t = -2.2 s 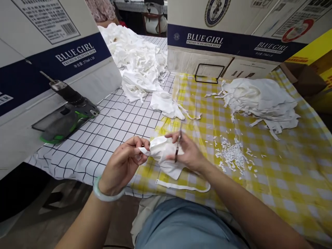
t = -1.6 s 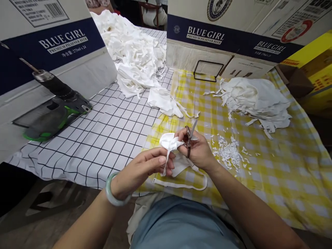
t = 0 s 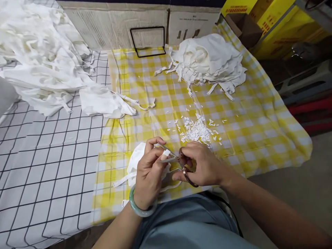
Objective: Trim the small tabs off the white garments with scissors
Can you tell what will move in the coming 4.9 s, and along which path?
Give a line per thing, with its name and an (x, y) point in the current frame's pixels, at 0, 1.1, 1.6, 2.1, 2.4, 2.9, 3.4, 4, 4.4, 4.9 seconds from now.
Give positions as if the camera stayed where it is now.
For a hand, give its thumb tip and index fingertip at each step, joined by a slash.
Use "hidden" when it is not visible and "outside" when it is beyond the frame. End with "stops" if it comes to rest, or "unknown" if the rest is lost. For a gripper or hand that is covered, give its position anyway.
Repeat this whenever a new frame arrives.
metal scissors: (179, 160) (196, 156) (165, 175) hidden (218, 18) (139, 179) (136, 133) (152, 133) (163, 154) (178, 158)
white garment with straps: (139, 163) (155, 158) (132, 169) outside (205, 7) hidden hidden hidden hidden hidden
white garment with straps: (104, 102) (104, 102) (104, 102) (104, 102) (104, 102) (99, 118) (126, 156) (131, 152) (119, 164) (127, 166)
left hand: (164, 154)/(169, 164) (190, 148)/(193, 159) (123, 181)/(116, 163) outside (173, 93)/(176, 86) (119, 127)/(121, 122) (122, 179)/(131, 178) (123, 169)/(138, 171) (136, 153)/(150, 159) (164, 153)/(171, 163)
right hand: (172, 177)/(188, 167) (188, 163)/(204, 167) (164, 182)/(162, 163) outside (198, 34)/(208, 22) (145, 177)/(141, 174) (127, 152)/(137, 142) (138, 146)/(144, 140) (147, 174)/(157, 165) (169, 176)/(186, 166)

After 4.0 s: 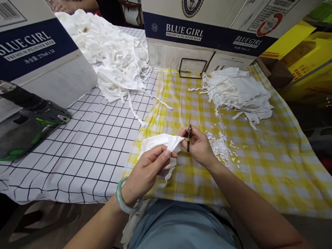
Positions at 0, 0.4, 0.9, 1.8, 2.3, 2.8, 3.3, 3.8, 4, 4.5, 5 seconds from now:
metal scissors: (189, 134) (191, 154) (200, 162) (216, 164) (178, 134) (188, 124) (174, 132) (148, 139) (157, 143) (189, 130) (188, 151)
white garment with straps: (161, 146) (152, 152) (157, 155) (166, 153) (154, 166) (150, 144) (153, 144) (153, 138) (151, 137) (163, 136) (154, 140)
left hand: (172, 150)/(178, 157) (178, 144)/(185, 152) (194, 152)/(198, 163) (216, 152)/(218, 161) (150, 133)/(138, 165) (141, 121)/(135, 128) (120, 144)/(123, 140) (135, 142)/(132, 144) (140, 145)/(136, 149) (161, 152)/(168, 160) (176, 143)/(183, 152)
right hand: (177, 141)/(181, 138) (177, 165)/(184, 162) (192, 174)/(207, 171) (210, 166)/(221, 175) (174, 142)/(170, 145) (175, 131)/(182, 128) (160, 143)/(166, 139) (140, 150)/(145, 142) (144, 154)/(147, 147) (169, 139)/(176, 134) (174, 162)/(180, 157)

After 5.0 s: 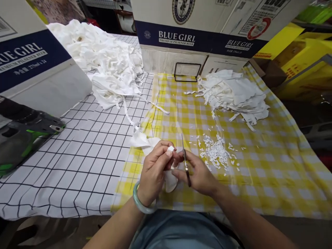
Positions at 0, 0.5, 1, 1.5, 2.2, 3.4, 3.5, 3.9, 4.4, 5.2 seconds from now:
metal scissors: (185, 157) (190, 164) (192, 165) (207, 167) (162, 153) (118, 73) (118, 67) (165, 88) (187, 132) (159, 139)
white garment with straps: (150, 147) (157, 147) (158, 147) (172, 151) (170, 177) hidden hidden hidden hidden hidden
white garment with straps: hidden hidden hidden hidden hidden (113, 82) (116, 86) (154, 105) (160, 138) (153, 137)
white garment with straps: hidden hidden hidden hidden hidden hidden hidden (133, 96) (157, 125) (157, 125)
white garment with straps: hidden hidden hidden hidden hidden hidden hidden (123, 96) (140, 112) (140, 112)
white garment with straps: hidden hidden hidden hidden hidden hidden hidden (129, 81) (139, 91) (139, 91)
left hand: (171, 150)/(178, 160) (182, 155)/(190, 167) (183, 158)/(191, 167) (203, 157)/(207, 168) (164, 165)/(168, 154) (107, 73)/(104, 73) (105, 67)/(102, 67) (150, 103)/(144, 97) (151, 165)/(149, 172) (141, 186)/(138, 191)
right hand: (170, 170)/(176, 164) (183, 180)/(198, 174) (183, 179)/(199, 176) (200, 175)/(215, 182) (167, 162)/(169, 156) (111, 75)/(115, 76) (110, 72)/(114, 72) (153, 98)/(159, 94) (173, 140)/(179, 137) (149, 146)/(153, 144)

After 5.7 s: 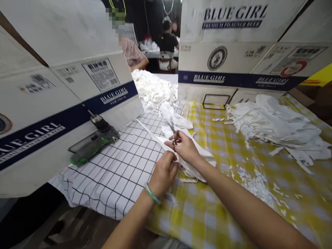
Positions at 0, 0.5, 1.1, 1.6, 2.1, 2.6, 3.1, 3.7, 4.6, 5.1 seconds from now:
metal scissors: (175, 136) (139, 120) (161, 112) (181, 97) (192, 162) (189, 171) (192, 162) (195, 136) (226, 189) (247, 203)
white garment with straps: (195, 163) (183, 162) (183, 162) (191, 161) (185, 153) (186, 154) (179, 153) (188, 166) (173, 179) (170, 188)
right hand: (167, 143)/(172, 141) (139, 122)/(141, 120) (159, 110)/(161, 109) (171, 107)/(177, 104) (183, 162)/(185, 150) (187, 177)/(186, 173) (185, 168)/(187, 164) (186, 156)/(189, 149) (221, 203)/(235, 201) (241, 217)/(261, 222)

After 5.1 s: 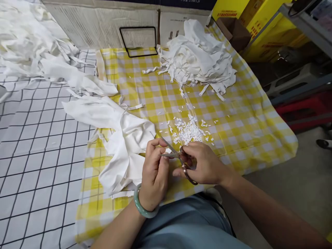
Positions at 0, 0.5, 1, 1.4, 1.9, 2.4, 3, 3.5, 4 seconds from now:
metal scissors: (179, 155) (179, 156) (190, 153) (212, 135) (125, 139) (118, 191) (137, 154) (159, 162) (170, 162)
white garment with straps: (120, 172) (119, 169) (124, 168) (128, 167) (128, 178) (130, 188) (131, 163) (107, 192) (114, 192)
left hand: (166, 154)/(175, 159) (167, 154)/(175, 159) (181, 150)/(188, 157) (178, 172)/(182, 184) (108, 201)/(103, 224) (58, 185)/(79, 183) (76, 209)/(101, 208) (122, 166)/(137, 173) (151, 160)/(160, 172)
right hand: (174, 171)/(189, 165) (173, 172)/(189, 165) (184, 165)/(201, 166) (198, 145)/(198, 147) (130, 140)/(126, 140) (91, 200)/(116, 187) (119, 161)/(126, 158) (140, 185)/(152, 173) (164, 182)/(179, 171)

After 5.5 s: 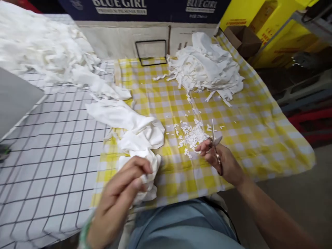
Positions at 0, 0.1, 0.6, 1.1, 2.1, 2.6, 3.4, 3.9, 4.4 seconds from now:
metal scissors: (214, 144) (199, 147) (137, 122) (170, 92) (135, 130) (142, 155) (169, 158) stops
white garment with straps: (143, 169) (134, 178) (136, 125) (195, 58) stops
white garment with straps: (145, 133) (145, 133) (144, 134) (143, 134) (133, 159) (139, 149) (134, 158) stops
left hand: (138, 176)/(141, 191) (109, 184)/(106, 197) (96, 146)/(91, 118) (126, 145)/(124, 135) (89, 166)/(108, 167) (119, 157)/(132, 164) (157, 156)/(164, 162) (156, 156)/(161, 164) (157, 156)/(164, 161)
right hand: (197, 156)/(200, 154) (186, 159)/(190, 152) (114, 137)/(122, 119) (160, 94)/(168, 90) (113, 147)/(132, 134) (124, 175)/(139, 165) (161, 173)/(176, 166) (162, 172)/(176, 167) (161, 172)/(178, 169)

